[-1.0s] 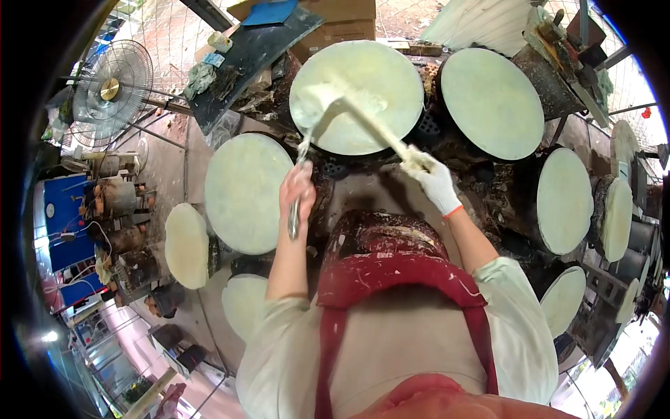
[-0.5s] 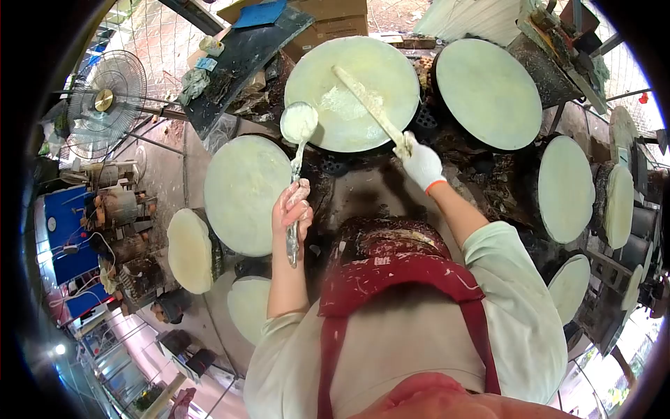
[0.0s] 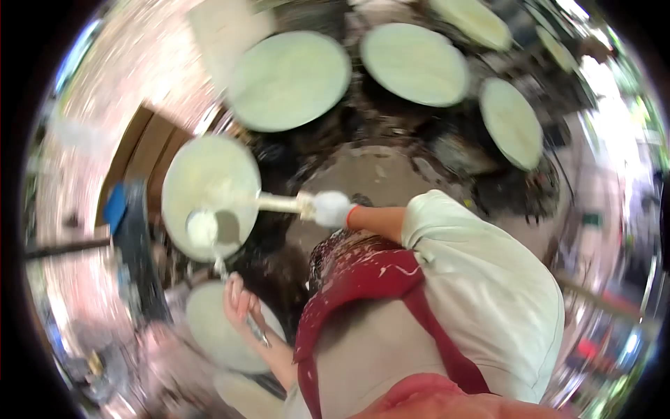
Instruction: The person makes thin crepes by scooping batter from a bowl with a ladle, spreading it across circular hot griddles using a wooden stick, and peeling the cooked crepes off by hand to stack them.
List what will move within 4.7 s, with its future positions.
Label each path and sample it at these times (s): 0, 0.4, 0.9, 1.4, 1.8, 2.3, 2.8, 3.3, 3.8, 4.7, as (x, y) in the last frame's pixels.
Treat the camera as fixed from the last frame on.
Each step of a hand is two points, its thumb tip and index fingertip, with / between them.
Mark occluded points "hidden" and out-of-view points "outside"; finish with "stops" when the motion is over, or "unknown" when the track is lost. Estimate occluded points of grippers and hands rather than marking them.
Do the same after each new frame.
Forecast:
metal ladle: (223, 272) (287, 174) (449, 103) (436, 73) (397, 52) (411, 65) (445, 114) (456, 218) (435, 344) (461, 313)
wooden spreading stick: (274, 202) (448, 138) (505, 66) (513, 57) (519, 15) (540, 11) (513, 28) (482, 38) (407, 253) (461, 286)
thin cooked crepe: (511, 123) (511, 123) (511, 123) (528, 127) (555, 91) (486, 12) (465, 20) (449, 8) stops
left hand: (224, 283)/(233, 274) (277, 193)/(292, 189) (438, 115)/(458, 115) (428, 82)/(443, 83) (389, 59)/(401, 61) (410, 78)/(422, 77) (457, 137)/(465, 130) (462, 229)/(469, 222) (441, 338)/(443, 336) (463, 314)/(468, 309)
right hand: (306, 212)/(312, 204) (450, 179)/(459, 170) (494, 95)/(510, 97) (516, 91)/(518, 89) (547, 55)/(542, 49) (530, 9)/(529, 6) (502, 35)/(504, 35) (472, 39)/(478, 38) (449, 229)/(437, 222) (482, 262)/(475, 260)

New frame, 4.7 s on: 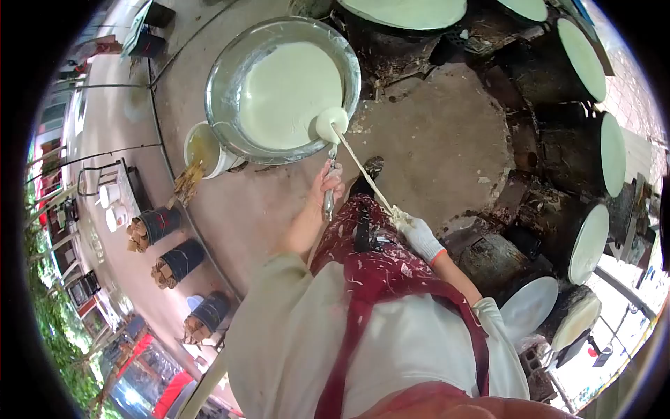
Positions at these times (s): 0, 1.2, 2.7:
metal ladle: (332, 157) (547, 230) (558, 333)
wooden spreading stick: (368, 178) (510, 287) (500, 356)
left hand: (326, 161)/(331, 170) (541, 222)/(533, 235) (553, 330)/(552, 327)
right hand: (396, 223)/(396, 216) (457, 316)/(465, 310) (482, 351)/(478, 347)

